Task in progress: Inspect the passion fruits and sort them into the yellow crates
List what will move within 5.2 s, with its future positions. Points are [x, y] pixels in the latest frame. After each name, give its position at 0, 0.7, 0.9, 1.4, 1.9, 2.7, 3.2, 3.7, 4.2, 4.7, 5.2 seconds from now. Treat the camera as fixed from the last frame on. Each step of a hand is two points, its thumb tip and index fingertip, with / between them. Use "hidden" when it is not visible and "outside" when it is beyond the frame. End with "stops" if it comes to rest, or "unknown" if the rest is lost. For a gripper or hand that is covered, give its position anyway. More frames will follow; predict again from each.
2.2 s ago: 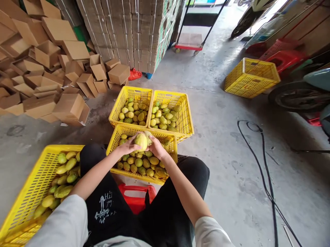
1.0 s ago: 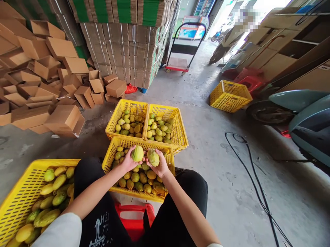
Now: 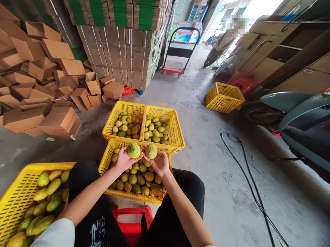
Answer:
right hand: [158, 148]/[150, 146] [156, 148]/[153, 146] [152, 149]/[151, 148] [155, 149]/[152, 146] [155, 148]/[152, 147] [152, 149]/[151, 148] [150, 149]/[147, 148] [156, 148]/[152, 145] [153, 148]/[148, 148] [148, 150]/[149, 149] [151, 151]/[150, 148]

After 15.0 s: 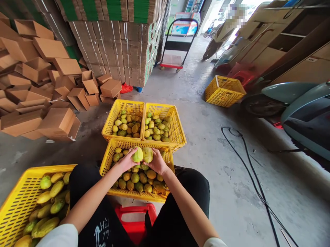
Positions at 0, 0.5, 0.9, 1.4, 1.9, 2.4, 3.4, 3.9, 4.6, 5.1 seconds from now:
left hand: [138, 148]/[138, 150] [135, 147]/[140, 149] [138, 148]/[139, 150] [132, 145]/[135, 147] [137, 148]/[137, 149] [134, 147]/[137, 147] [136, 147]/[139, 145] [134, 147]/[138, 148] [131, 146]/[136, 146] [132, 145]/[136, 146]
right hand: [150, 148]/[146, 149] [149, 149]/[147, 147] [149, 149]/[148, 148] [152, 149]/[152, 146] [150, 148]/[148, 146] [151, 149]/[150, 145] [151, 150]/[150, 146] [151, 149]/[150, 148] [153, 148]/[151, 146] [150, 150]/[151, 145]

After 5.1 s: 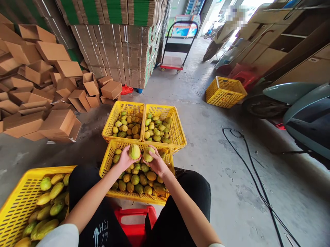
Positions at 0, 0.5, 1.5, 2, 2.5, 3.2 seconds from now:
left hand: [131, 146]/[135, 147] [134, 147]/[136, 147] [132, 144]/[137, 145] [152, 175]/[157, 170] [145, 181]/[145, 178] [135, 174]/[135, 172]
right hand: [150, 152]/[150, 147] [152, 149]/[151, 146] [155, 147]/[151, 148] [150, 152]/[148, 150] [148, 179]/[146, 179] [146, 178]/[145, 177]

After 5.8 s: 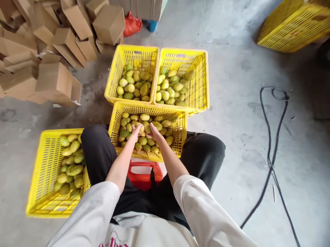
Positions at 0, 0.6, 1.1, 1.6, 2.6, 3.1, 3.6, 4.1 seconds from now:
wrinkled yellow passion fruit: [140, 128] [123, 144] [141, 148] [135, 144] [135, 141] [138, 145] [137, 146] [136, 141]
small light green passion fruit: [148, 129] [168, 146] [155, 147] [155, 150] [155, 144] [156, 148] [156, 148] [156, 143]
left hand: [142, 124]/[137, 123] [117, 139]/[125, 137] [138, 141]/[146, 141] [132, 138]/[137, 138] [129, 138]/[135, 136] [134, 140]/[141, 140] [135, 140]/[138, 140] [130, 138]/[137, 134]
right hand: [147, 123]/[145, 126] [173, 146]/[167, 137] [159, 146]/[157, 140] [155, 145]/[154, 141] [162, 145]/[158, 134] [162, 144]/[157, 138] [160, 145]/[158, 139] [161, 143]/[157, 135]

